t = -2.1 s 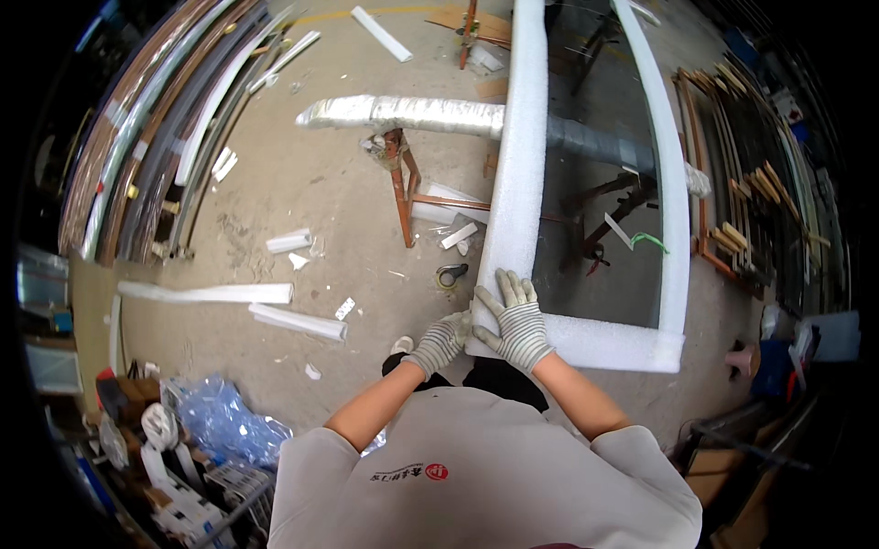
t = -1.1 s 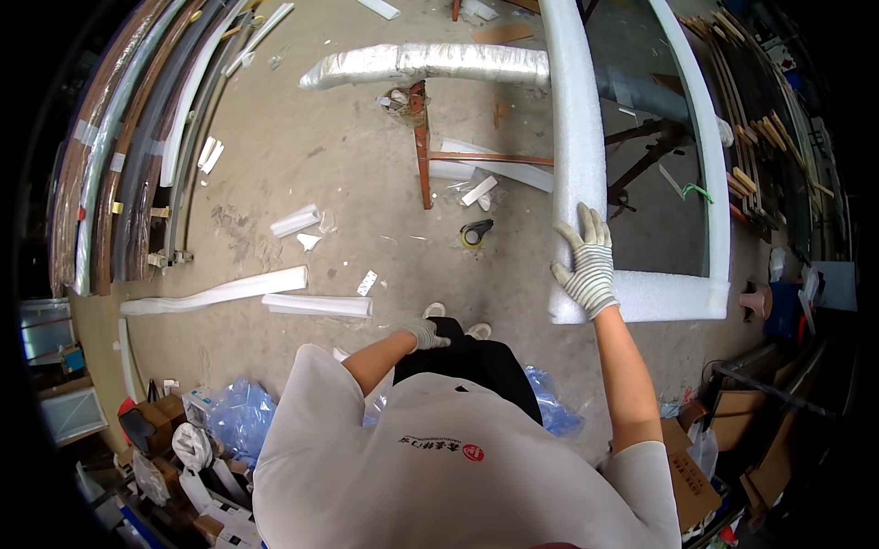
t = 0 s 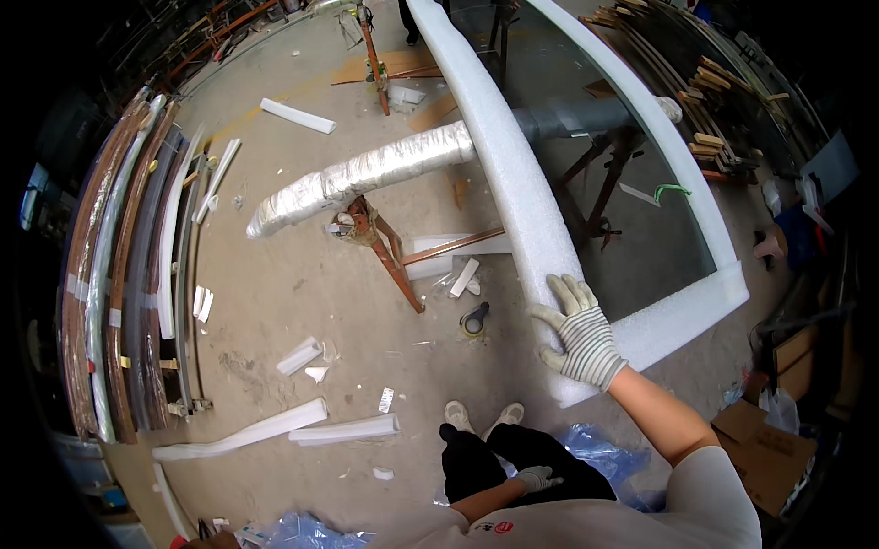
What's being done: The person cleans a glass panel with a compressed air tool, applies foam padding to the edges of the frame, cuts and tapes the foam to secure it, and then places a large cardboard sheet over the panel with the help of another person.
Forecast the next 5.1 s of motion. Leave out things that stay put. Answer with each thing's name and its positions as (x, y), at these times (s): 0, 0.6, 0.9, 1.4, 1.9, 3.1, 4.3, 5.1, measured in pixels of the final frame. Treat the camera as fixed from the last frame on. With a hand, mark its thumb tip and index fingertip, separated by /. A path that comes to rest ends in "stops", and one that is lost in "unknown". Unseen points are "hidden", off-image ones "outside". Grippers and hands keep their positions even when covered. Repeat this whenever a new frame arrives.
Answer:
yellow tape roll in black dispenser: (474, 321) (474, 321) (474, 321) (474, 321) (476, 321) hidden (459, 355) (533, 161)
left hand: (554, 482)/(547, 477) (513, 444)/(510, 442) (464, 370)/(459, 369) (463, 346)/(460, 342) (485, 346)/(480, 334) (510, 325)/(518, 312) (467, 352)/(467, 328) (433, 163)/(426, 160)
right hand: (548, 350)/(536, 309) (549, 346)/(539, 300) (551, 349)/(539, 310) (548, 360)/(552, 313) (557, 372)/(543, 320) (598, 326)/(602, 311) (721, 324)/(720, 311) (702, 291)/(685, 297)

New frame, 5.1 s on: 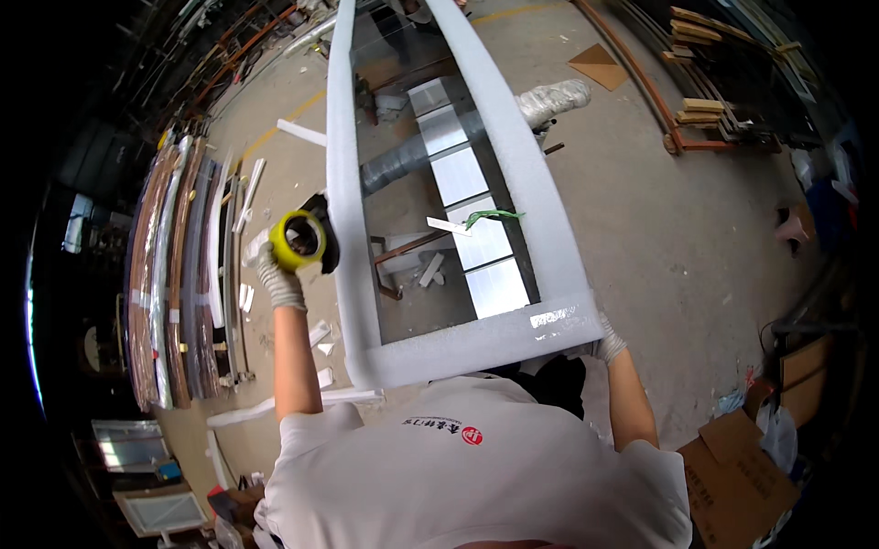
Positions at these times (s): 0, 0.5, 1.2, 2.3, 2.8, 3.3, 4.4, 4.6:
yellow tape roll in black dispenser: (305, 236) (650, 194) (454, 144) hidden hidden hidden hidden hidden
left hand: (267, 245)/(274, 238) (599, 170)/(618, 177) (479, 147)/(460, 139) (830, 333)/(829, 327) unknown
right hand: (591, 302)/(574, 306) (654, 259)/(663, 201) (701, 285)/(700, 290) (776, 376)/(769, 378) (795, 416)/(788, 419) unknown

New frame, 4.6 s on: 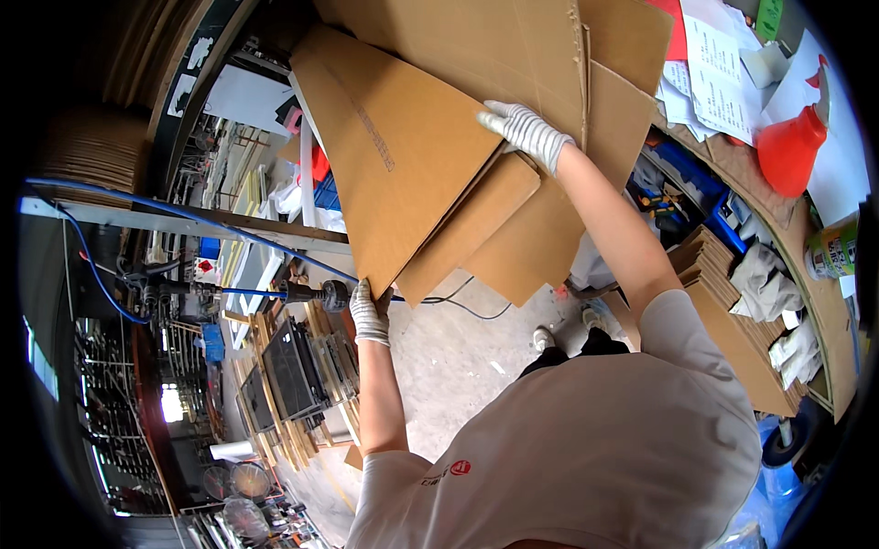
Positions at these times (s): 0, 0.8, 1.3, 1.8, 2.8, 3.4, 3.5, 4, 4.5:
long brown cardboard sheet: (391, 148) (435, 188) (510, 292) (498, 372) outside outside outside outside outside
left hand: (361, 278)/(368, 274) (447, 334)/(445, 325) (470, 397)/(465, 388) (515, 532)/(500, 528) outside outside outside unknown
right hand: (476, 113)/(483, 109) (585, 212)/(576, 190) (680, 371)/(683, 361) (645, 413)/(634, 407) (566, 547)/(573, 540) outside outside outside outside

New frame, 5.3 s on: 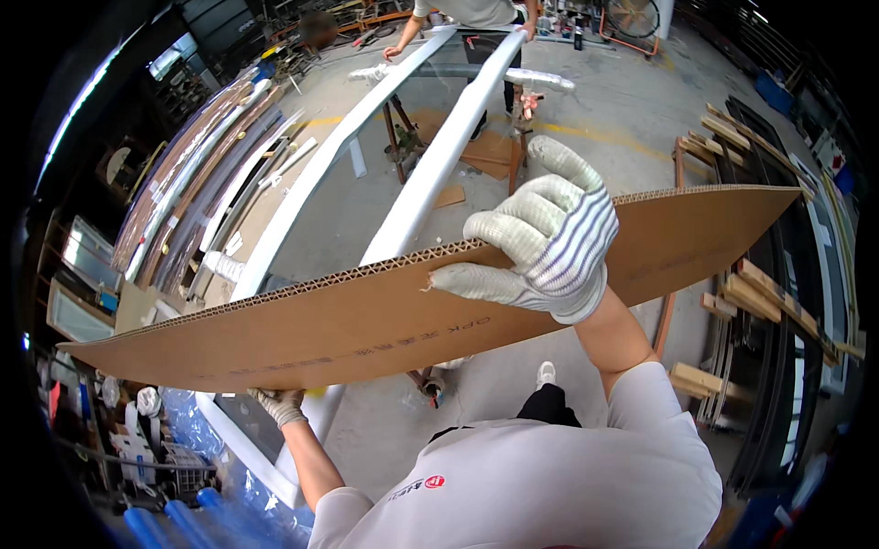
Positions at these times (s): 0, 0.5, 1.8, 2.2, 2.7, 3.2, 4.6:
long brown cardboard sheet: (391, 316) (460, 196) (439, 57) (469, 43) (466, 36) (459, 105) (440, 119)
left hand: (247, 388)/(256, 370) (275, 297)/(303, 280) (289, 217)/(288, 213) (317, 130)/(311, 115) (337, 127)/(338, 121) (401, 206)/(397, 187) (401, 3)/(426, 9)
right hand: (441, 272)/(488, 231) (545, 108)/(568, 82) (488, 17)/(491, 7) (532, 12)/(545, 17) (504, 11)/(512, 11) (511, 99)/(487, 93) (504, 75)/(480, 90)

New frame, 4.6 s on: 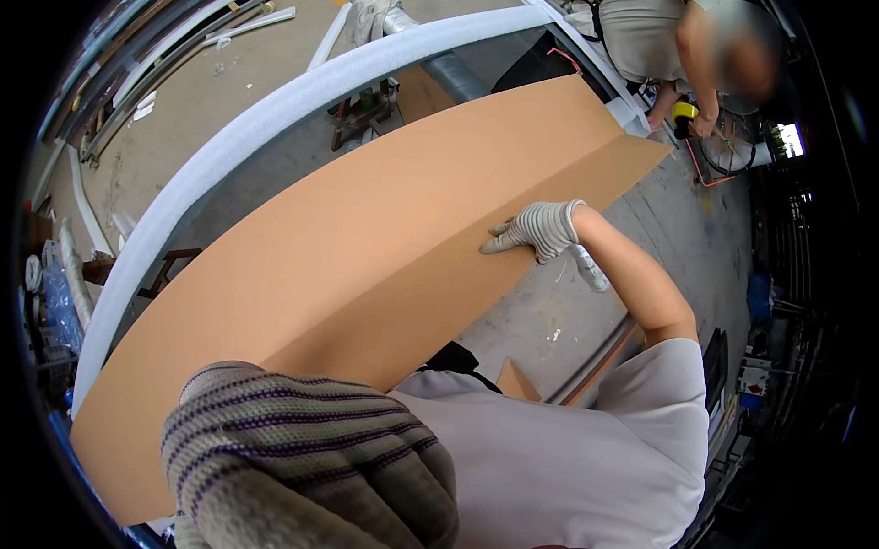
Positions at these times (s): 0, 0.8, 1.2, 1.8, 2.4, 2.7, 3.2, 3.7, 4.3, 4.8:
long brown cardboard sheet: (378, 254) (414, 240) (424, 241) (405, 234) (393, 192) (396, 186) (393, 176) (388, 181) (311, 228) (251, 279)
right hand: (542, 261)/(485, 249) (527, 265)/(483, 254) (525, 269)/(482, 256) (528, 263)/(474, 252) (482, 206)/(436, 210) (450, 199)/(429, 168) (390, 134)/(416, 146) (392, 137)/(409, 142) (396, 137)/(412, 135) (398, 118)/(409, 119)

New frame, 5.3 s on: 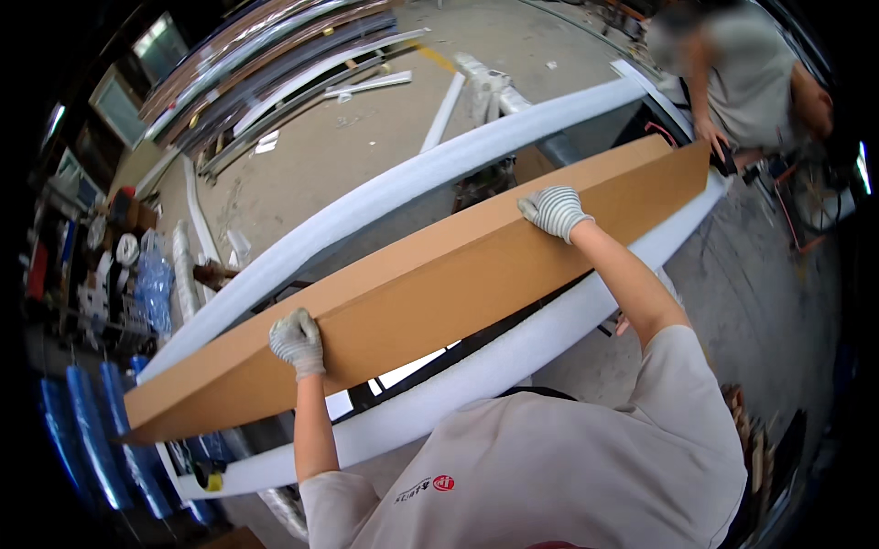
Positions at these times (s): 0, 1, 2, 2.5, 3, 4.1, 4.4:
long brown cardboard sheet: (426, 291) (436, 320) (461, 311) (398, 356) (537, 337) (588, 322) (560, 315)
left hand: (306, 314)/(306, 322) (380, 442)/(369, 423) (369, 439)/(362, 428) (380, 432)/(361, 412) (437, 302)/(426, 230) (487, 312)/(467, 300) (409, 299)/(401, 263)
right hand: (523, 204)/(537, 210) (461, 235)/(471, 208) (452, 223)/(470, 204) (544, 270)/(549, 236) (557, 280)/(554, 246) (634, 292)/(644, 287) (633, 277)/(649, 269)

